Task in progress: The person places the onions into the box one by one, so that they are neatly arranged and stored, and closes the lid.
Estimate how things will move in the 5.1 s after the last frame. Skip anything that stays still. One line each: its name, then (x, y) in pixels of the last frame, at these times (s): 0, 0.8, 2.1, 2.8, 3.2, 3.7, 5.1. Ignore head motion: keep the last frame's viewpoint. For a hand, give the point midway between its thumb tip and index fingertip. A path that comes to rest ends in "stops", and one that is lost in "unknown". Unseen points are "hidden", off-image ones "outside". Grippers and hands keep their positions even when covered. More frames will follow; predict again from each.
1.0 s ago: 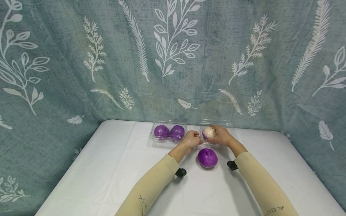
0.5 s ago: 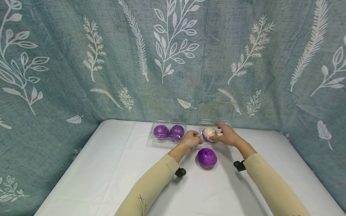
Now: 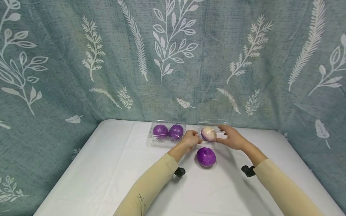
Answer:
purple onion: (206, 157) (206, 157) (205, 157) (211, 156) (220, 149) (224, 141) (225, 132)
right hand: (218, 131) (221, 143) (209, 153) (213, 152) (222, 145) (226, 138) (227, 129)

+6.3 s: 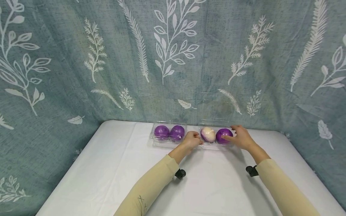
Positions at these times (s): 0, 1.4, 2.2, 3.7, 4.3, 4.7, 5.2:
right hand: (228, 130) (238, 110) (240, 122) (238, 136) (239, 136) stops

